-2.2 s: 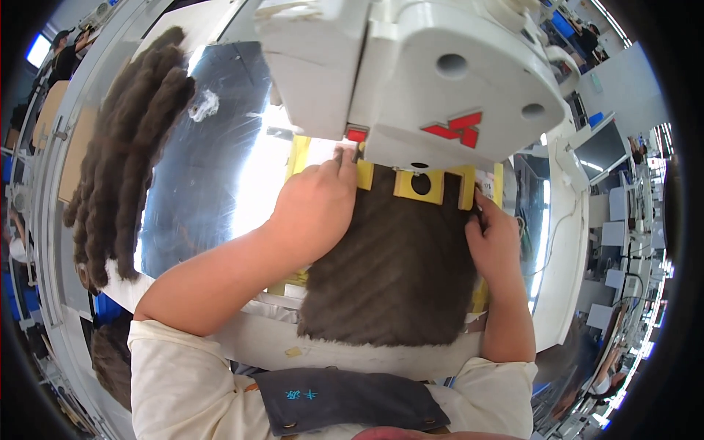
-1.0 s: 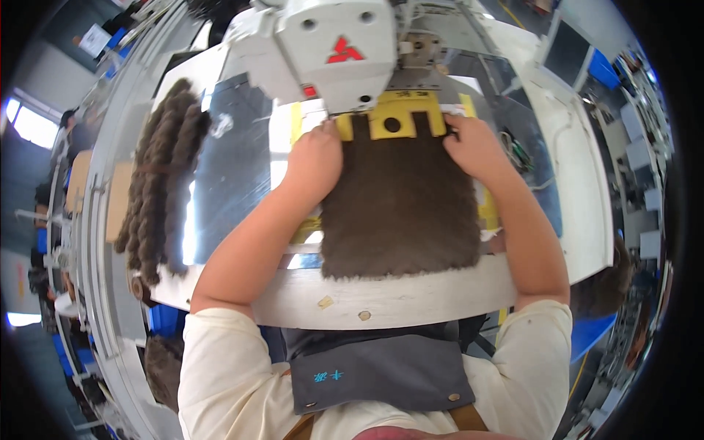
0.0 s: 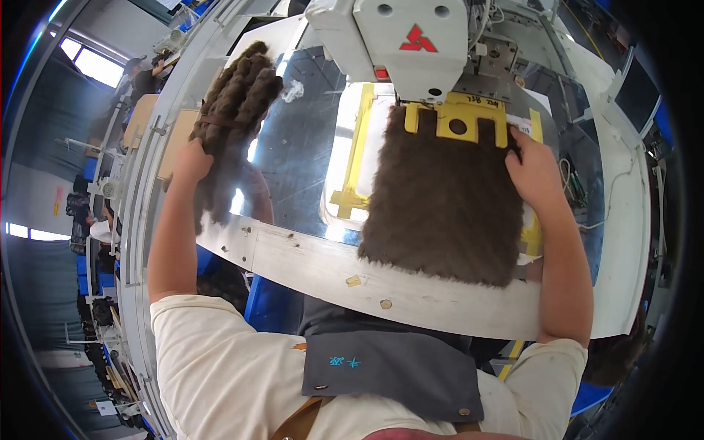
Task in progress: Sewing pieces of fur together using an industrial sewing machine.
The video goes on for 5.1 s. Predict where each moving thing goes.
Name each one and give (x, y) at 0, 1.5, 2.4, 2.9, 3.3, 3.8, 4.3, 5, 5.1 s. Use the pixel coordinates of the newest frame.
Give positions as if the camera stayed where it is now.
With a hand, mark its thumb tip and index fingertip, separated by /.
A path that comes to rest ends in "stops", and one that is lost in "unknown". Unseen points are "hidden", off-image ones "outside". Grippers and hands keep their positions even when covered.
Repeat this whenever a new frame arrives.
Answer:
twisted brown fur strip: (218, 154) (477, 186) (461, 205) (459, 206) (445, 195) (447, 210) (463, 213) stops
square brown fur panel: (442, 198) (462, 186) stops
left hand: (204, 154)/(197, 147) (397, 188)/(419, 162) (419, 247)/(430, 199) (426, 226)/(428, 189) (403, 162)/(419, 153) (433, 216)/(436, 193) (424, 215)/(444, 202) (414, 172)/(426, 155) (411, 173)/(427, 156)
right hand: (514, 153)/(515, 131) (506, 206)/(507, 181) (464, 226)/(454, 206) (448, 245)/(445, 215) (450, 219)/(452, 202) (422, 221)/(422, 196) (454, 223)/(459, 195) (579, 184)/(587, 180) (588, 178)/(595, 173)

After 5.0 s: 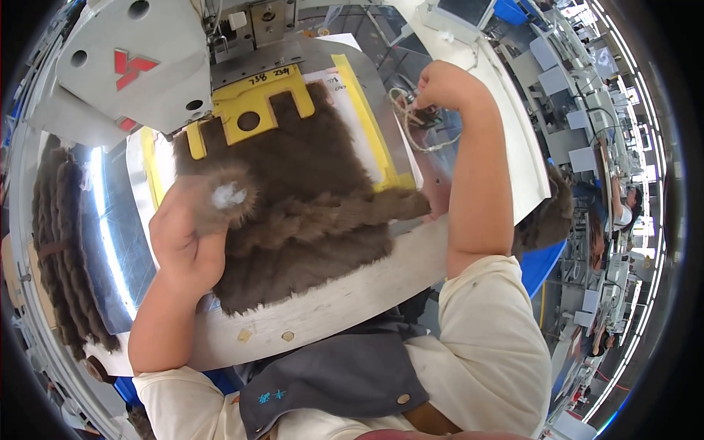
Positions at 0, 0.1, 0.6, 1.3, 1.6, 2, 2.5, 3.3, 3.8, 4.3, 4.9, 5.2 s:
twisted brown fur strip: (288, 223) (291, 221) (286, 223) (260, 232) (252, 233) (264, 225) (244, 228) (242, 227) (257, 233) (250, 245) (254, 254) (288, 228)
green-handled snips: (424, 110) (431, 107) (336, 154) (313, 198) (327, 191) (350, 179) (302, 202) (304, 205) (336, 192) (313, 207) (349, 140) (359, 121)
left hand: (218, 207)/(219, 183) (216, 209)/(220, 184) (223, 217)/(230, 188) (244, 231)/(250, 204) (249, 231)/(252, 203) (228, 223)/(229, 193) (242, 226)/(235, 197) (238, 226)/(235, 195) (237, 232)/(238, 199) (245, 235)/(242, 212) (245, 243)/(249, 212) (232, 237)/(230, 199)
right hand: (420, 103)/(428, 94) (427, 92)/(434, 84) (294, 165)/(327, 139) (290, 217)/(306, 185) (279, 225)/(300, 198) (299, 201)/(350, 170) (285, 224)/(313, 196) (285, 220)/(313, 197) (286, 211)/(332, 184) (285, 223)/(315, 197) (286, 221)/(309, 195) (341, 70)/(369, 82)

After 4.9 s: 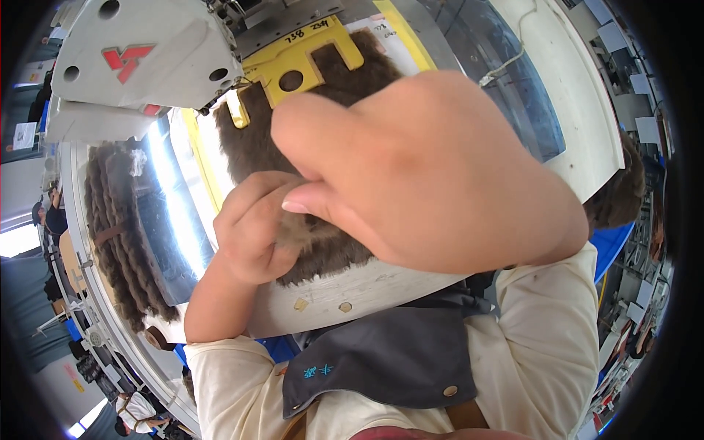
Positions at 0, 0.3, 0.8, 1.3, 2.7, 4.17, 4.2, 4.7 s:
twisted brown fur strip: (303, 225) (338, 197) (307, 181) (307, 188) (325, 170) (311, 168) stops
green-handled snips: (392, 96) (403, 71) (416, 42) stops
left hand: (294, 213)/(295, 181) (275, 210)/(272, 168) (277, 206)/(291, 184) (281, 184)/(301, 166) (263, 148)/(265, 129) (259, 139)/(262, 119) stops
right hand: (331, 191)/(351, 161) (383, 14)/(419, 25) (322, 197)/(295, 129) (303, 175)/(299, 151) (268, 88)/(264, 74) (293, 110)/(291, 105) (294, 108)/(293, 102) (293, 105)/(283, 97)

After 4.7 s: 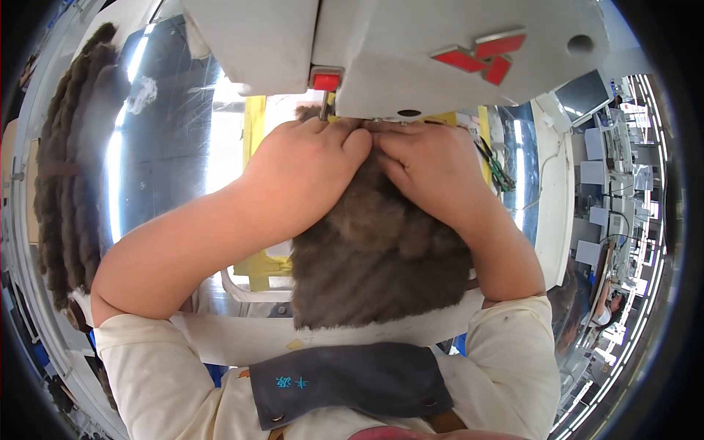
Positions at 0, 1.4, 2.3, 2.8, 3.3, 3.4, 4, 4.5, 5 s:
twisted brown fur strip: (372, 220) (380, 230) (370, 217) (372, 201) (358, 195) (354, 197) (338, 200) (334, 216) (319, 214)
left hand: (334, 163)/(344, 143) (324, 195)/(363, 160) (315, 188)/(366, 150) (305, 189)/(360, 134) (272, 177)/(330, 121) (258, 169)/(319, 113) (261, 147)/(297, 105) (264, 158)/(308, 117) (269, 171)/(317, 128)
right hand: (386, 156)/(375, 139) (390, 156)/(388, 152) (388, 143)/(379, 134) (385, 116)/(365, 107) (382, 124)/(362, 109) (382, 143)/(357, 128) (366, 159)/(350, 149) (363, 178)/(363, 175) (367, 207)/(371, 206)

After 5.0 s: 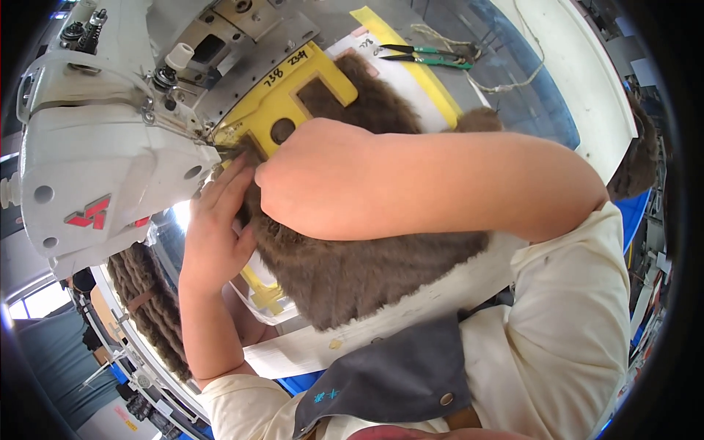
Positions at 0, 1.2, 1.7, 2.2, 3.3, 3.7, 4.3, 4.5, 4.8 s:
twisted brown fur strip: (288, 233) (333, 294) (242, 324) (263, 343) (283, 354) (277, 362) (275, 334) (275, 336) (280, 337)
left hand: (244, 222)/(247, 169) (344, 296)/(352, 275) (269, 334)/(240, 328) (307, 366)/(264, 375) (345, 399)/(316, 409) (330, 366)/(326, 375) (361, 349)/(359, 343) (363, 349)/(364, 343) (373, 354)/(369, 350)
right hand: (313, 207)/(323, 200) (436, 363)/(438, 312) (367, 356)/(376, 315) (249, 337)/(268, 341) (290, 339)/(312, 326) (362, 391)/(347, 377) (398, 344)/(401, 334) (396, 350)/(383, 337) (403, 353)/(389, 345)

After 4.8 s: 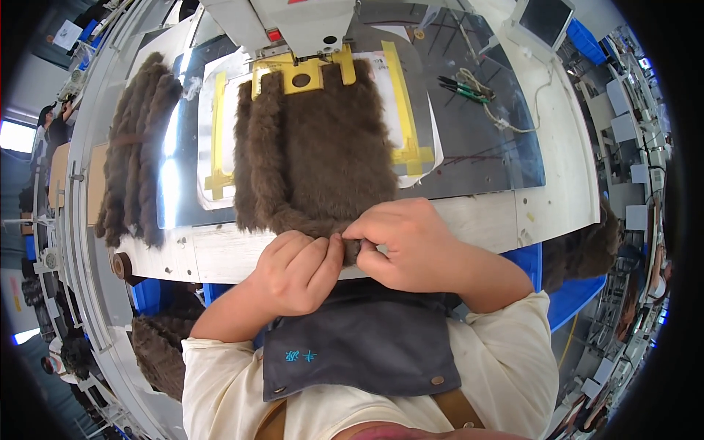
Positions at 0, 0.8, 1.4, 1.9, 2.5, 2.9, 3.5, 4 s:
twisted brown fur strip: (269, 185) (281, 184) (293, 174) (287, 163) (297, 162) (324, 167) (296, 171) (301, 174)
left hand: (330, 252)/(334, 235) (340, 264)/(344, 261) (349, 304)/(362, 274) (351, 235)/(356, 216) (351, 224)/(357, 209) (343, 184)/(329, 155) (314, 119)/(325, 103) (318, 116)/(327, 101)
right hand: (363, 248)/(353, 238) (379, 263)/(361, 252) (377, 305)/(380, 294) (387, 248)/(393, 203) (364, 230)/(377, 212) (401, 116)/(404, 125) (344, 87)/(353, 82) (337, 79)/(341, 65)

